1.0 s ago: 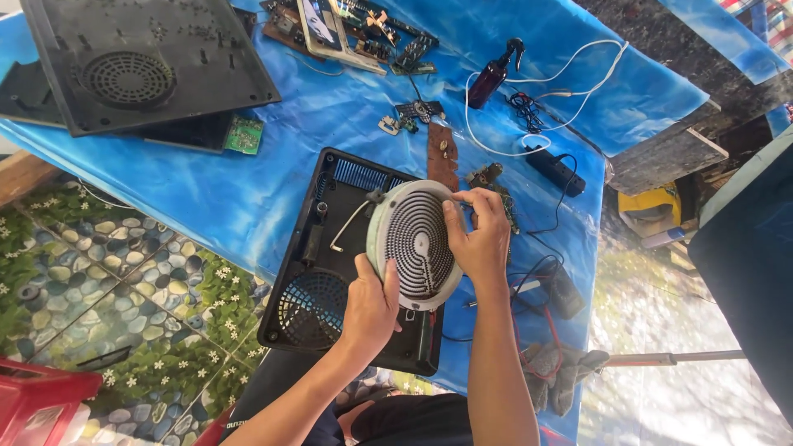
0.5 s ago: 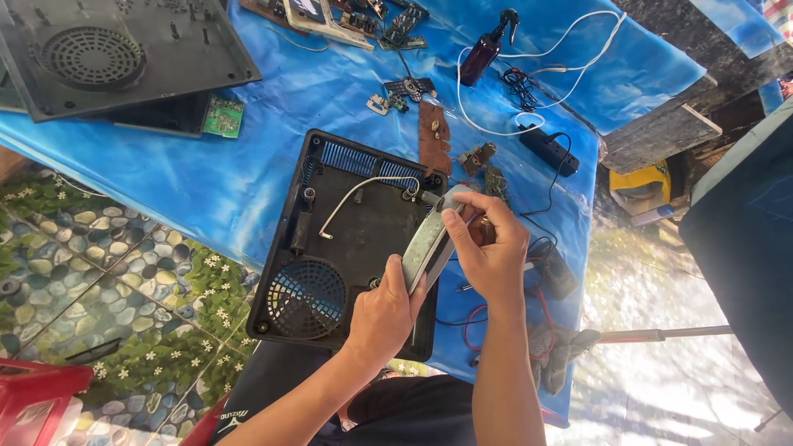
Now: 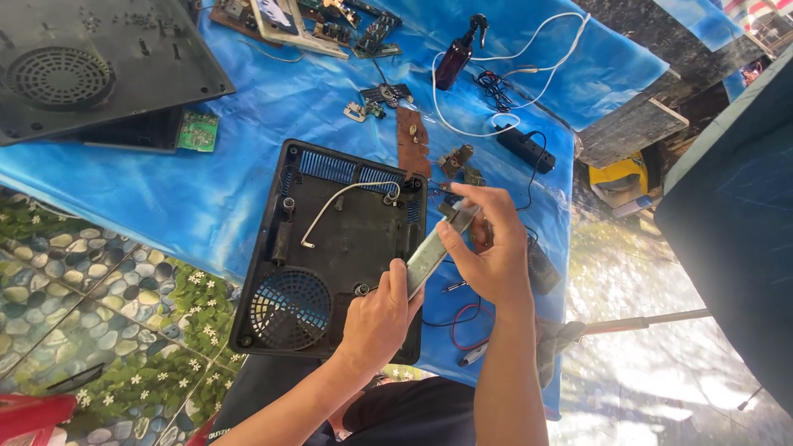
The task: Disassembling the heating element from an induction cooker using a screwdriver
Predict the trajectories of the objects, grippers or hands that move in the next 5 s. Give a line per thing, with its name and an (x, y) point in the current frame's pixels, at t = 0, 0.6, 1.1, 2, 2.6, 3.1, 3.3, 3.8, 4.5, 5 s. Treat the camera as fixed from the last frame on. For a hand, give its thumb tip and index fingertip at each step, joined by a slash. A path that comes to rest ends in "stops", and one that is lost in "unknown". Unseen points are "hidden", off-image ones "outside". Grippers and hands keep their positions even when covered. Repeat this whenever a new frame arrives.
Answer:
round white coil heating element: (436, 249) (435, 254) (399, 238) (357, 228) (330, 244) (287, 250) (262, 261) (249, 268) (232, 278) (304, 291)
small black part: hidden hidden hidden (479, 324) (489, 269) (407, 240) (386, 227) (342, 200) hidden hidden
left hand: (426, 288)/(402, 271) (419, 286)/(399, 265) (376, 254)/(357, 251) (317, 248)/(307, 270) (281, 260)/(282, 281) (230, 275)/(238, 281) (201, 290)/(210, 283) unknown
right hand: (443, 224)/(452, 191) (453, 226)/(454, 224) (457, 297)/(466, 282) (465, 311)/(475, 317) (479, 261)/(485, 264) (395, 235)/(399, 230) (354, 223)/(363, 205) (339, 204)/(338, 192) (416, 248)/(416, 234) (374, 317)/(357, 293)

